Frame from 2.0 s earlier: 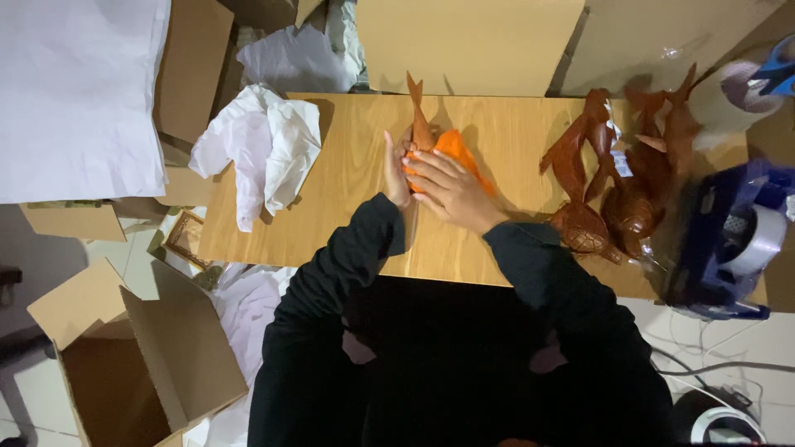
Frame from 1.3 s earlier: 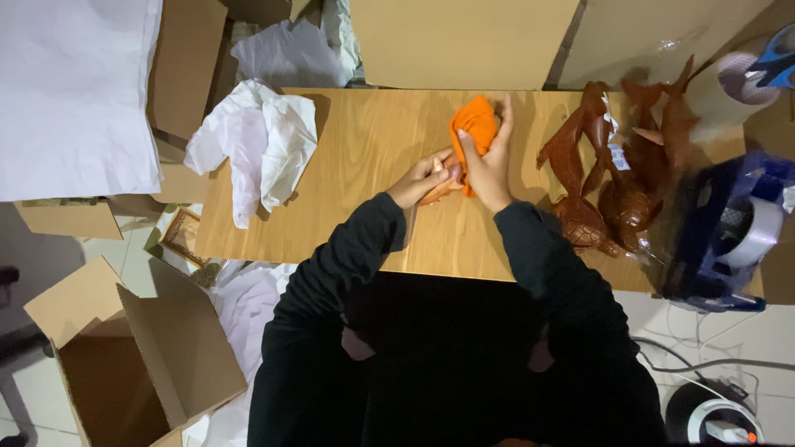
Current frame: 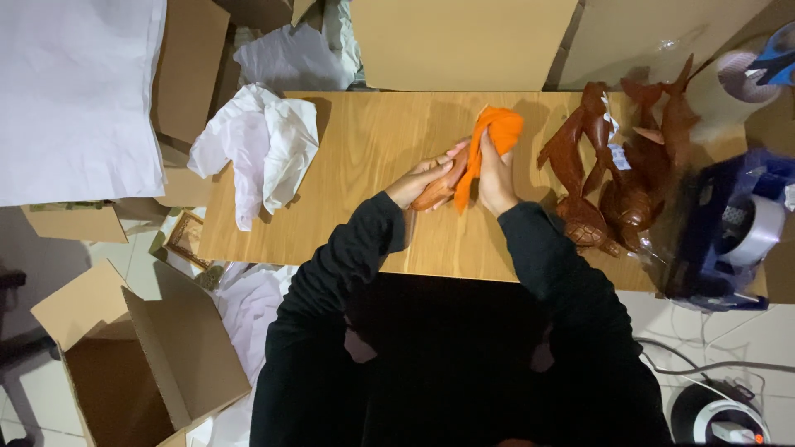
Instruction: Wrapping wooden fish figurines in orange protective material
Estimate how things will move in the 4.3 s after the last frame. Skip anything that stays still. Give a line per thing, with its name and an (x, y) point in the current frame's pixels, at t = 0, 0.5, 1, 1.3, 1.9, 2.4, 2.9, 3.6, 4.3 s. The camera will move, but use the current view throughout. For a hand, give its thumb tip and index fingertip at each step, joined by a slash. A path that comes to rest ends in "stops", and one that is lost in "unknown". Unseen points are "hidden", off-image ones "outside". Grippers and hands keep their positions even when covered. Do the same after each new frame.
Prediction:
carved wooden fish figurine: (452, 174) (453, 178) (448, 183) (448, 175) (454, 175) (449, 167) (443, 162) (436, 176) (439, 175)
orange cloth: (489, 142) (496, 139) (497, 138) (491, 142) (503, 143) (500, 142) (504, 139) (452, 169) (450, 172)
left hand: (451, 163)/(469, 159) (455, 166)/(475, 159) (454, 167)/(474, 158) (450, 161)/(471, 155) (454, 162)/(475, 159) (444, 155)/(467, 157) (436, 146)/(464, 151) (438, 151)/(466, 135) (437, 148)/(462, 136)
right hand: (484, 128)/(472, 134) (481, 128)/(496, 115) (492, 122)/(493, 124) (476, 131)/(482, 121) (511, 124)/(487, 129) (505, 124)/(486, 124) (504, 132)/(547, 115) (458, 184)/(438, 164) (454, 190)/(434, 169)

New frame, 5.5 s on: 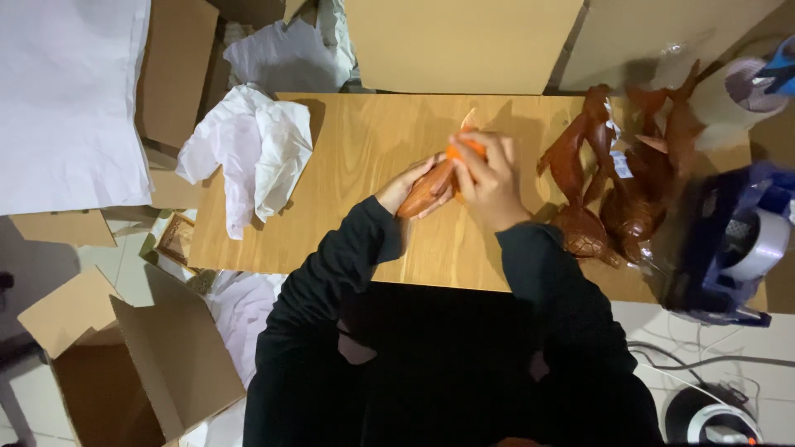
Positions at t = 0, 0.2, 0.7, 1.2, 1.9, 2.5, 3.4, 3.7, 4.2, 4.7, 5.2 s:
carved wooden fish figurine: (437, 176) (445, 181) (435, 183) (435, 185) (443, 150) (445, 151) (416, 143) (418, 140) (419, 139) (420, 138) (420, 145)
orange cloth: (463, 155) (485, 144) (453, 160) (460, 159) (439, 171) (435, 176) (450, 185) (433, 188) (452, 169) (423, 175) (461, 163)
left hand: (435, 157)/(457, 151) (446, 167)/(472, 158) (434, 162)/(458, 162) (435, 160)/(458, 161) (427, 140)/(453, 151) (426, 142)/(453, 138) (407, 136)/(409, 117) (419, 150)/(420, 121) (416, 141)/(423, 119) (409, 126)/(439, 133) (412, 131)/(444, 133)
right hand: (457, 157)/(453, 140) (476, 138)/(478, 119) (450, 174)/(437, 160) (453, 165)/(443, 152) (434, 182)/(426, 186) (436, 187)/(429, 198) (462, 156)/(449, 146) (432, 177)/(428, 160) (466, 147)/(475, 131) (429, 189)/(408, 189) (471, 163)/(469, 151)

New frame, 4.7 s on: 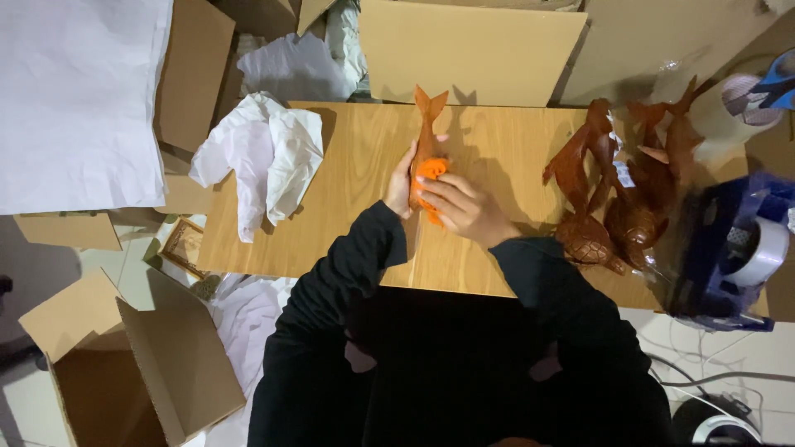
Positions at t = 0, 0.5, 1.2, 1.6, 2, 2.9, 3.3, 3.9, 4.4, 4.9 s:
carved wooden fish figurine: (426, 147) (427, 152) (411, 142) (407, 140) (410, 139) (406, 154) (418, 168) (413, 158) (405, 138) (407, 141)
orange cloth: (431, 180) (467, 170) (459, 177) (454, 189) (451, 196) (425, 189) (435, 190) (429, 197) (443, 185) (447, 182)
left hand: (416, 135)/(445, 141) (419, 138)/(450, 141) (409, 140)/(400, 131) (403, 137)/(387, 123) (405, 136)/(399, 118) (402, 134)/(410, 139) (412, 153)/(420, 156) (393, 132)/(391, 140) (402, 130)/(400, 131) (414, 135)/(406, 133)
right hand: (436, 194)/(417, 193) (476, 171)/(474, 158) (461, 158)/(459, 150) (442, 175)/(447, 160) (434, 188)/(446, 184) (421, 209)/(413, 204) (441, 179)/(432, 173) (432, 202)/(423, 198) (456, 162)/(459, 154) (456, 160)/(464, 148)

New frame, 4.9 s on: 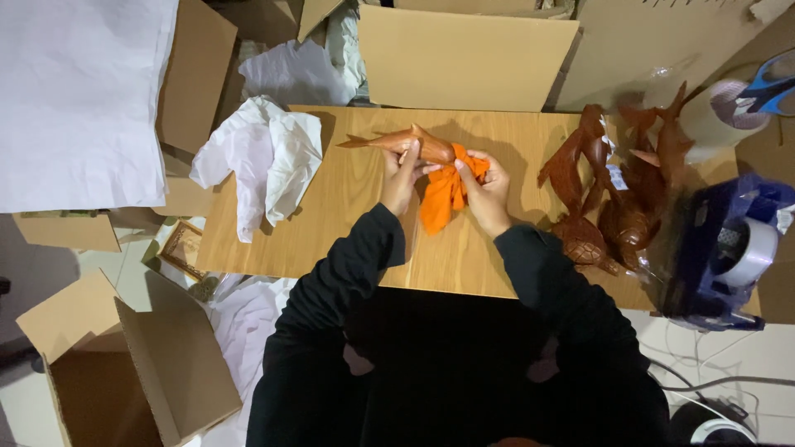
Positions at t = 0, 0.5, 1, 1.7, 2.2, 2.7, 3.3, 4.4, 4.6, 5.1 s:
carved wooden fish figurine: (409, 143) (411, 139) (420, 142) (420, 150) (421, 152) (419, 151) (411, 139) (426, 164) (434, 170) (465, 151)
orange cloth: (448, 184) (469, 140) (468, 156) (475, 150) (473, 148) (469, 147) (449, 179) (456, 164) (470, 167) (485, 175)
left hand: (416, 137)/(408, 136) (411, 140)/(411, 127) (426, 149)/(420, 129) (431, 149)/(431, 139) (441, 158)/(429, 146) (436, 155)/(426, 143) (414, 142)/(402, 127) (450, 176)/(434, 138) (454, 182)/(445, 139) (455, 178)/(448, 141)
right hand: (457, 162)/(465, 151) (448, 172)/(437, 150) (458, 159)/(457, 129) (440, 178)/(452, 136) (440, 180)/(459, 133) (447, 172)/(455, 133) (440, 175)/(451, 144) (440, 182)/(448, 145) (453, 179)/(453, 153) (487, 154)/(500, 136)

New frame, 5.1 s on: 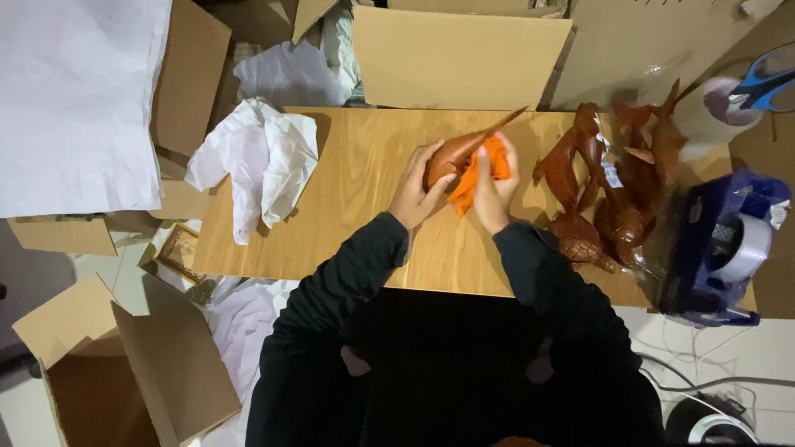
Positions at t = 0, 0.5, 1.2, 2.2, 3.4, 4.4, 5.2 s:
carved wooden fish figurine: (460, 149) (458, 138) (450, 126) (461, 164) (459, 155) (457, 162) (431, 128)
orange cloth: (479, 173) (450, 157) (450, 161) (510, 141) (500, 144) (511, 136) (491, 144)
left hand: (449, 176)/(442, 139) (442, 172)/(437, 139) (423, 151)/(425, 130) (443, 167)/(451, 148) (453, 180)/(449, 153) (448, 185)/(443, 161) (422, 141)/(379, 124)
right hand: (481, 152)/(494, 134) (443, 171)/(441, 152) (444, 176)/(445, 146) (514, 125)/(541, 102) (487, 130)/(505, 120) (500, 123)/(518, 108) (485, 142)/(497, 129)

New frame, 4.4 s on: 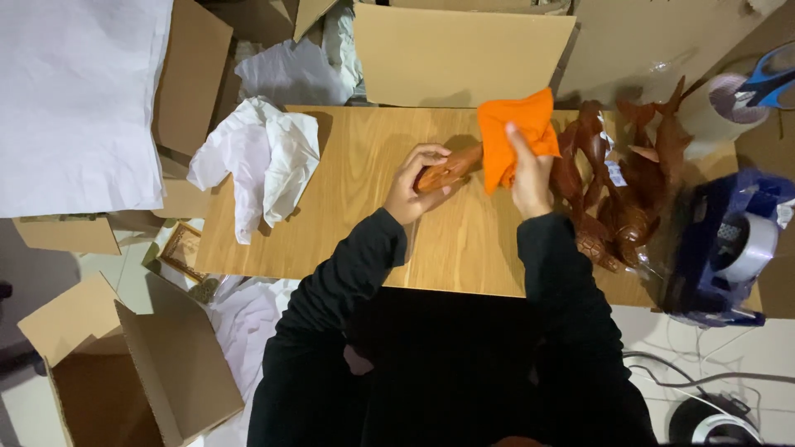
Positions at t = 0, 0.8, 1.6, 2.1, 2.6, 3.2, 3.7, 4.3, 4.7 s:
carved wooden fish figurine: (461, 163) (435, 128) (415, 148) (436, 159) (447, 176) (435, 184) (428, 188) (450, 180) (417, 154)
orange cloth: (515, 137) (496, 144) (484, 149) (465, 163) (492, 152) (465, 145) (464, 155) (485, 162) (446, 175)
left hand: (452, 186)/(447, 162) (425, 142)/(382, 124) (418, 163)/(403, 108) (443, 178)/(437, 125) (447, 179)/(454, 138) (424, 162)/(449, 149) (408, 152)/(453, 164) (434, 156)/(464, 176) (394, 145)/(417, 157)
right hand: (505, 124)/(523, 108) (489, 142)/(501, 129) (497, 143)/(490, 135) (454, 166)/(460, 151) (484, 151)/(497, 134) (456, 169)/(447, 139) (444, 172)/(438, 145) (500, 140)/(494, 129) (405, 213)/(391, 183)

